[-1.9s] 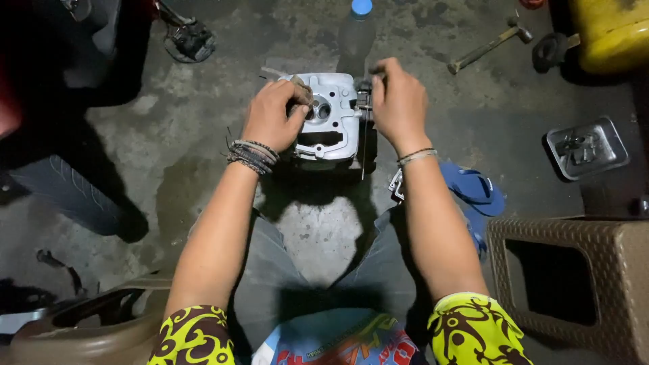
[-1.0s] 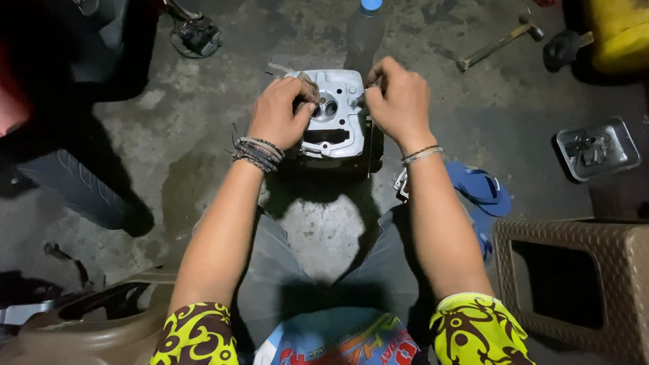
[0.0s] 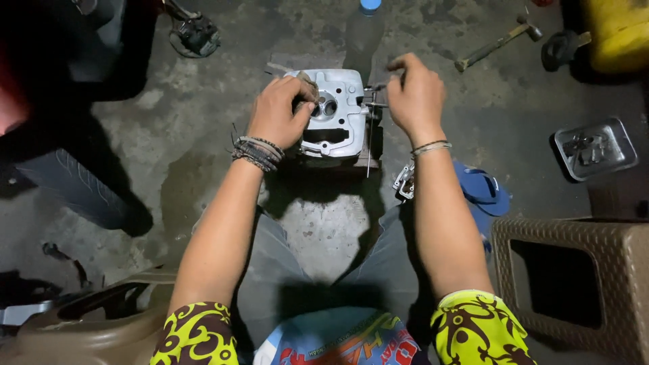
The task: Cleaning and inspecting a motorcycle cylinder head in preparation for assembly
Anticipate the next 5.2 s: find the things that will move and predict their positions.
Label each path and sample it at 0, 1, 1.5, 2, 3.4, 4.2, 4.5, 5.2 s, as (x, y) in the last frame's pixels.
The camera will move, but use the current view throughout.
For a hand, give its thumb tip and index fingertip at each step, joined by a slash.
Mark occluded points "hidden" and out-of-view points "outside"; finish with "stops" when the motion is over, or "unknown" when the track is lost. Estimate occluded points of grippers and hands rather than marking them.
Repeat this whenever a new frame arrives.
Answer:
left hand: (307, 107)/(307, 103) (307, 107)/(307, 102) (307, 108)/(308, 104) (305, 101)/(306, 94) (285, 98)/(286, 93) (286, 98)/(287, 94) (286, 96)/(285, 94) (277, 91)/(277, 87)
right hand: (399, 82)/(393, 69) (369, 100)/(367, 91) (396, 68)/(394, 62) (354, 81)/(352, 69) (344, 71)/(335, 61) (336, 73)/(325, 65) (326, 69)/(320, 66) (329, 76)/(324, 62)

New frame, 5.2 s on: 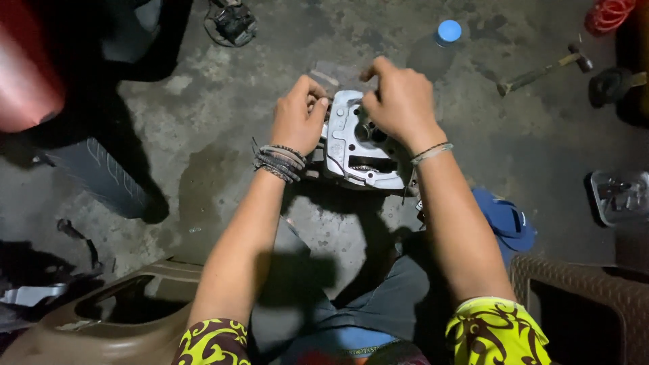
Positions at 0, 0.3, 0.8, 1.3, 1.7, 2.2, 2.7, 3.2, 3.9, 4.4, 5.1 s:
dirty brown rag: hidden hidden hidden hidden (336, 90) (346, 89) (336, 91) (342, 88) (350, 84) (342, 86) (328, 89)
left hand: (320, 103)/(320, 99) (317, 101)/(319, 95) (319, 97)/(318, 91) (343, 115)/(345, 95) (348, 117)/(353, 105) (356, 117)/(363, 109) (342, 117)/(351, 103) (334, 114)/(338, 110) (365, 108)/(369, 100) (352, 110)/(359, 96) (328, 121)/(331, 116)
right hand: (375, 94)/(371, 79) (373, 88)/(372, 75) (383, 86)/(378, 78) (390, 82)/(387, 71) (397, 75)/(390, 66) stops

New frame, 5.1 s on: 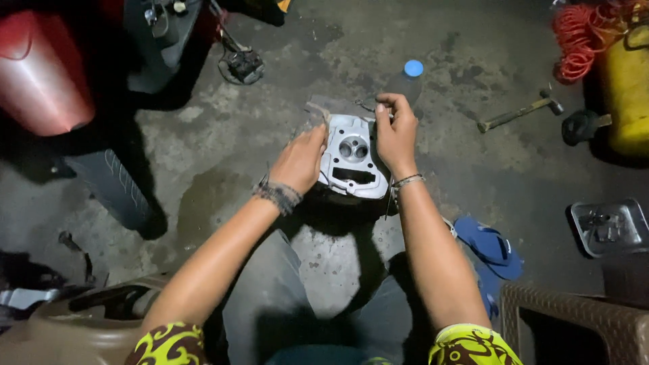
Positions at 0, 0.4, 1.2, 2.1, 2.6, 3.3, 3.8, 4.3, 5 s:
dirty brown rag: (320, 117) (324, 114) (343, 116) (326, 113) (338, 114) (332, 115) (335, 116) (335, 117) (345, 112)
left hand: (320, 144)/(323, 140) (324, 141)/(328, 138) (353, 138)/(358, 130) (328, 138)/(330, 131) (343, 131)/(347, 132) (338, 131)/(338, 128) (351, 130)/(353, 130) (349, 134)/(348, 132) (355, 129)/(358, 132)

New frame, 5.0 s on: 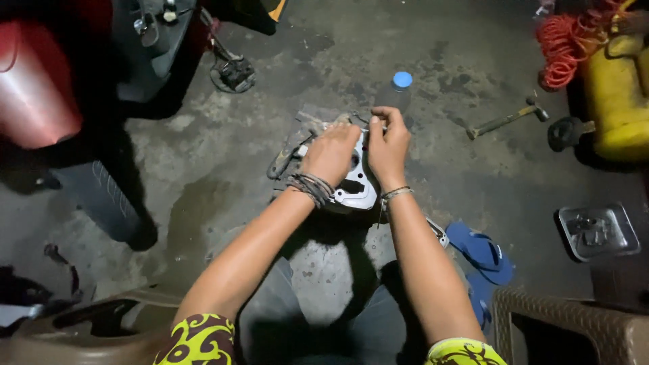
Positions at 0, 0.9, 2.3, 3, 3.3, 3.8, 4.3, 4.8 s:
dirty brown rag: (340, 121) hidden (303, 102) (321, 150) (328, 136) (328, 177) (280, 142) (307, 132)
left hand: (349, 138)/(352, 140) (290, 127)/(288, 123) (289, 121)/(289, 115) (325, 174)/(331, 159) (341, 157)/(345, 148) (320, 198)/(334, 189) (260, 126)/(263, 121) (294, 119)/(295, 113)
right hand: (377, 119)/(374, 112) (385, 117)/(381, 108) (379, 121)/(376, 113) (380, 118)/(375, 109) (381, 118)/(376, 111) (379, 119)/(376, 111) (385, 127)/(381, 117) (413, 159)/(410, 153)

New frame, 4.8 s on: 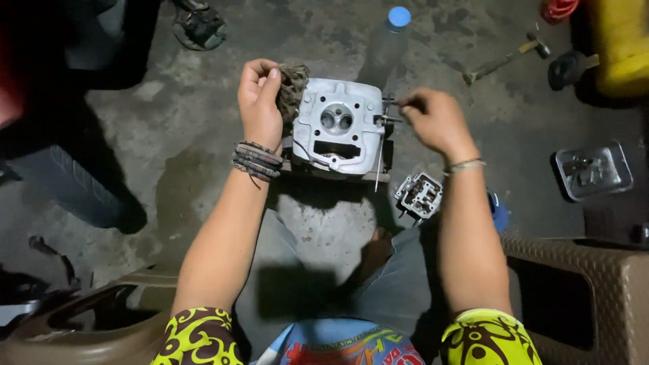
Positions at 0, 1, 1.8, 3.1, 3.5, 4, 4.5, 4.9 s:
dirty brown rag: (291, 89) (342, 90) (310, 88) hidden (302, 120) (317, 94) (314, 85) (298, 124)
left hand: (275, 75)/(276, 68) (342, 116)/(345, 89) (322, 150)/(300, 95) (318, 145)/(315, 110) (334, 140)/(312, 109) (332, 140)/(304, 108) (339, 147)/(304, 111) (325, 141)/(303, 108)
right hand: (409, 112)/(405, 106) (345, 97)/(351, 83) (319, 94)/(326, 99) (306, 91)/(309, 88) (309, 130)/(307, 124) (320, 109)/(318, 103) (319, 90)/(316, 86) (306, 130)/(300, 122)

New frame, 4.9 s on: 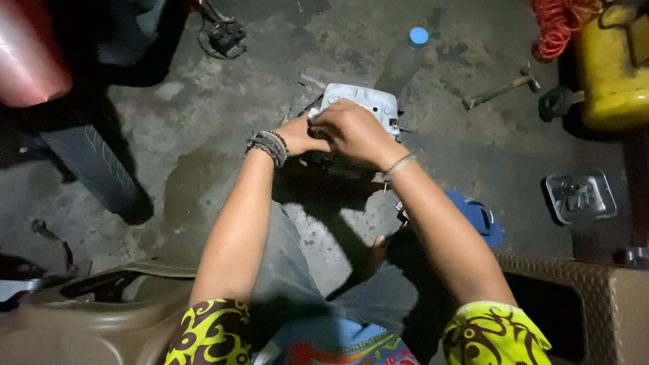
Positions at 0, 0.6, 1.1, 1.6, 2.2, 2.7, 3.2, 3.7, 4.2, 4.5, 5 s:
dirty brown rag: (317, 127) (347, 107) (396, 117) hidden hidden hidden hidden hidden hidden hidden hidden
left hand: (339, 146)/(319, 115) (349, 144)/(320, 112) (351, 145)/(321, 111) (348, 145)/(319, 110) (351, 142)/(317, 110) (349, 143)/(316, 109) (343, 149)/(312, 112) (341, 160)/(311, 113) (334, 163)/(309, 111) stops
right hand: (324, 134)/(319, 125) (353, 106)/(346, 86) (403, 122)/(404, 116) (380, 125)/(371, 107) (404, 155)/(392, 152) (374, 160)/(374, 150) (370, 163)/(368, 149) (354, 135)/(349, 126) (335, 127)/(330, 119) (325, 152)/(325, 149) (335, 164)/(335, 164)

